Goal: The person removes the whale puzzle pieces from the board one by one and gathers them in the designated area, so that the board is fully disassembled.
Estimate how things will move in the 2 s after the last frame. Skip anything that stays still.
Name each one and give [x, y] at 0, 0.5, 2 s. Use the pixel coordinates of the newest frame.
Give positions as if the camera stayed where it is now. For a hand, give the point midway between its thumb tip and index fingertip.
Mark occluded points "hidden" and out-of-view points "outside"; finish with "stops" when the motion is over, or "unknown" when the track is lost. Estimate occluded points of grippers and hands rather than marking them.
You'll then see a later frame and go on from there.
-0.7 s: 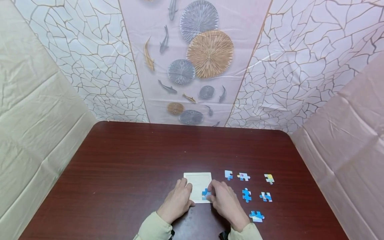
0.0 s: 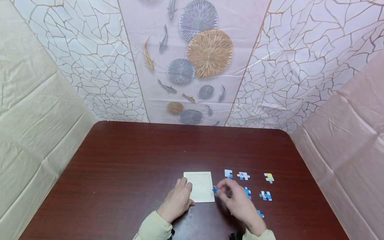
blue and white puzzle piece: [216, 191] [252, 196] [273, 212]
right hand: [222, 189] [257, 193] [279, 206]

